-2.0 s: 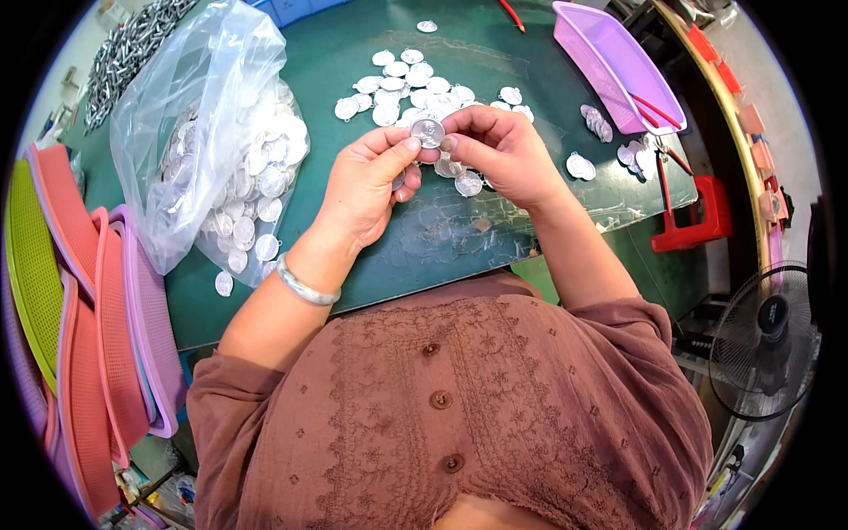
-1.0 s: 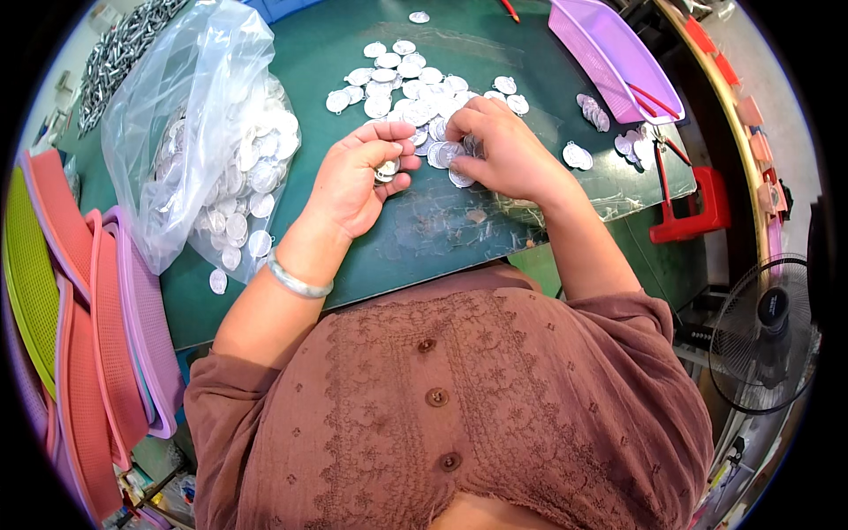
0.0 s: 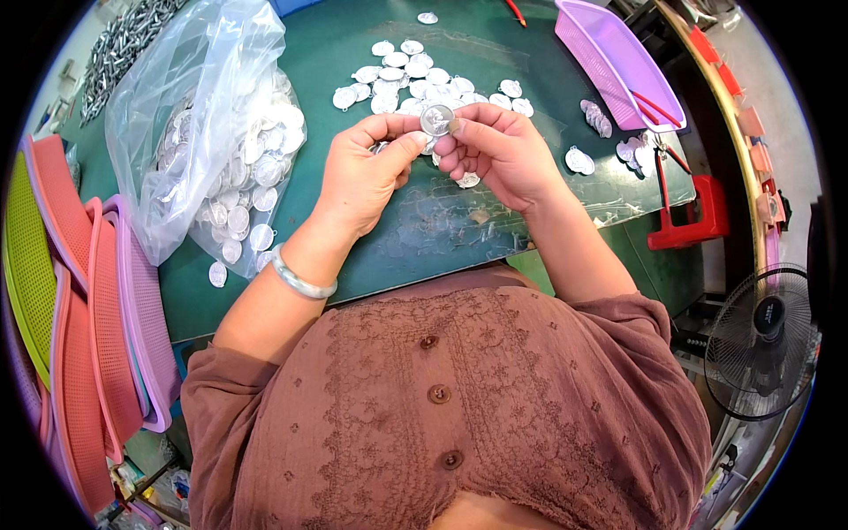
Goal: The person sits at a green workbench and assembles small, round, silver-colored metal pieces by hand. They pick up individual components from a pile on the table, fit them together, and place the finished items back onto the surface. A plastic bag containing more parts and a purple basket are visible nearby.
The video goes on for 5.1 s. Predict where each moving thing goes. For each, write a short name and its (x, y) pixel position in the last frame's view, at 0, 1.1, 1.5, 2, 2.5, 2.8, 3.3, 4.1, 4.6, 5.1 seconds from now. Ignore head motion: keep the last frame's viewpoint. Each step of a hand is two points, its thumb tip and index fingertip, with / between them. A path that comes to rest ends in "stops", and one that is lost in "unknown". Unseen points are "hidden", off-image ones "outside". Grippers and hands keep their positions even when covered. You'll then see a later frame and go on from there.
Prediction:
round silver medallion: (437, 121) (433, 125) (415, 154) hidden hidden hidden hidden hidden hidden hidden
round silver medallion: hidden hidden (446, 155) (449, 157) (432, 140) (434, 138) (435, 136) (429, 137) (414, 156) hidden
left hand: (422, 134)/(423, 129) (412, 128)/(421, 132) (398, 119)/(418, 130) (407, 134)/(415, 134) (422, 142)/(426, 136) (423, 139)/(426, 134) (417, 131)/(426, 134) (407, 127)/(423, 131) (407, 128)/(430, 133) (429, 153)/(438, 151)
right hand: (460, 124)/(447, 122) (458, 127)/(448, 123) (460, 135)/(448, 123) (461, 156)/(450, 142) (465, 138)/(460, 122) (455, 147)/(449, 136) (455, 143)/(450, 137) (456, 147)/(453, 139) (476, 149)/(466, 135) (483, 181)/(477, 171)

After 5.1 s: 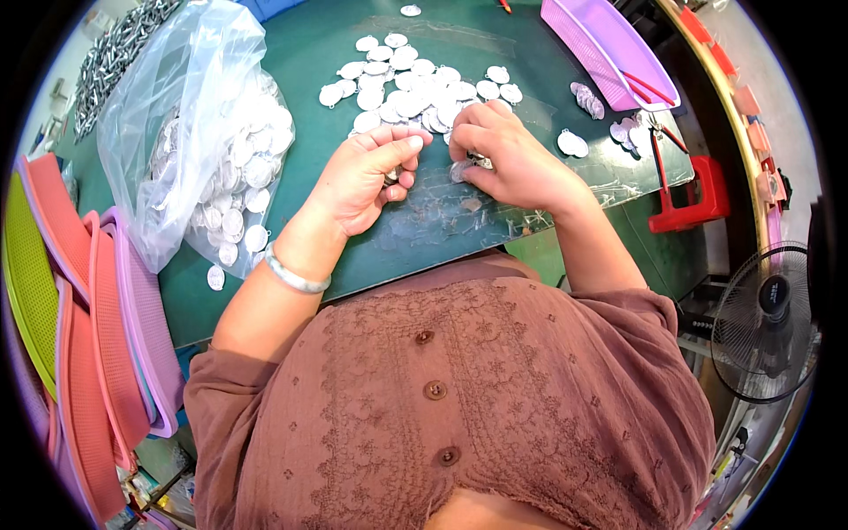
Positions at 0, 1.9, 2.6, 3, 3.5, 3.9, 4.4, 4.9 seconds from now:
stack of silver medallions: (391, 176) (396, 167) (402, 173) (402, 172) (395, 168) (389, 165) (382, 161) (373, 156)
round silver medallion: (461, 170) (424, 131) (427, 139) (423, 141) (431, 135) (432, 140) (391, 136) hidden
left hand: (417, 144)/(426, 141) (404, 127)/(431, 131) (405, 129)/(432, 139) (404, 130)/(431, 139) (419, 135)/(431, 136) (422, 141)/(431, 142) (376, 115)/(394, 132) (378, 118)/(392, 119)
right hand: (473, 170)/(467, 159) (452, 141)/(446, 133) (451, 138)/(448, 134) (447, 143)/(448, 137) (450, 140)/(451, 137) (442, 147)/(446, 142) (448, 107)/(444, 90) (425, 113)/(418, 95)

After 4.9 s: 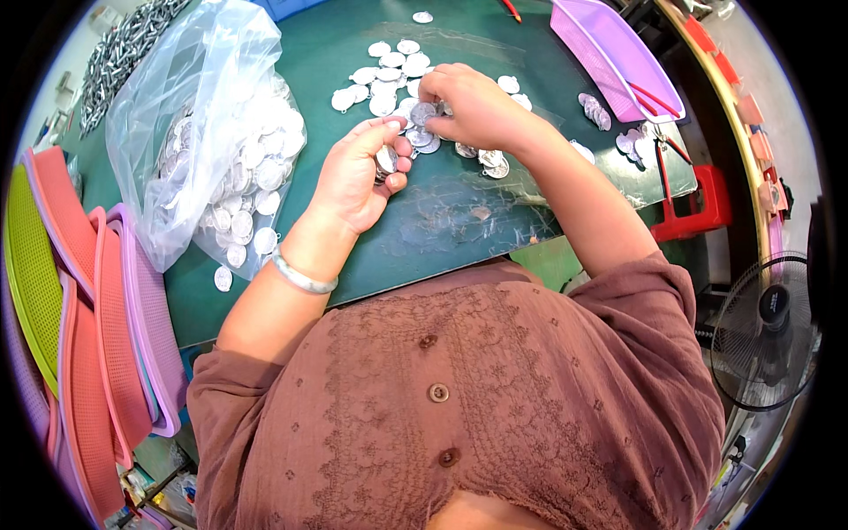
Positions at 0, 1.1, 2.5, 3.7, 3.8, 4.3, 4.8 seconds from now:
stack of silver medallions: (384, 162) (400, 171) (393, 174) hidden hidden hidden hidden
round silver medallion: (424, 114) (433, 131) (406, 157) hidden hidden hidden hidden
round silver medallion: hidden hidden hidden (471, 157) (468, 160) (468, 163) (571, 132)
left hand: (391, 125)/(403, 125) (417, 137)/(418, 133) (404, 135)/(418, 129) (458, 166)/(458, 150) (459, 168)/(460, 155) (462, 158)/(461, 161) (450, 155)/(453, 161)
right hand: (436, 120)/(429, 103) (458, 140)/(453, 134) (471, 145)/(466, 134) (485, 168)/(495, 160) (485, 169)/(493, 162) (485, 166)/(485, 162) (586, 140)/(581, 141)

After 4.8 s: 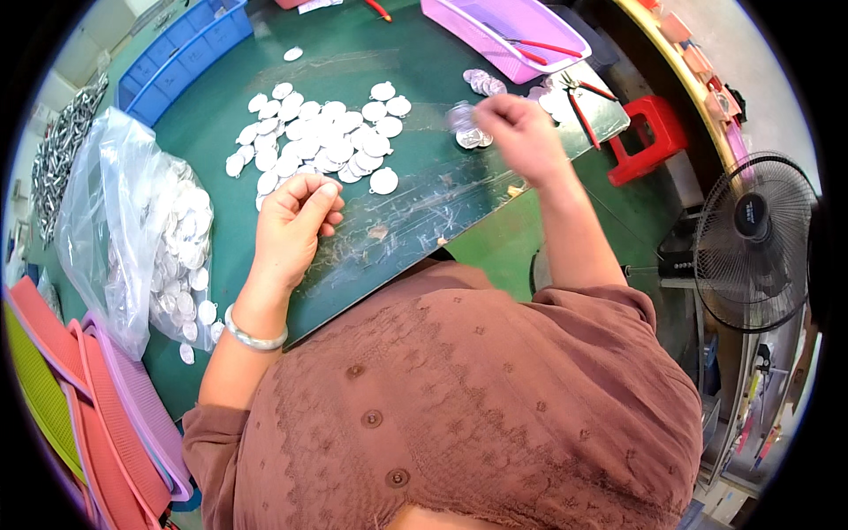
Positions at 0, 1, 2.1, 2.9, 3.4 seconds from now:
round silver medallion: (383, 180) (387, 185) (340, 200) (329, 219) (324, 216)
round silver medallion: hidden hidden (384, 160) (351, 185) (347, 181)
right hand: (477, 119)/(476, 122) (394, 190)/(397, 167) (390, 171)/(387, 150) (360, 205)/(346, 156) (363, 182)/(360, 176)

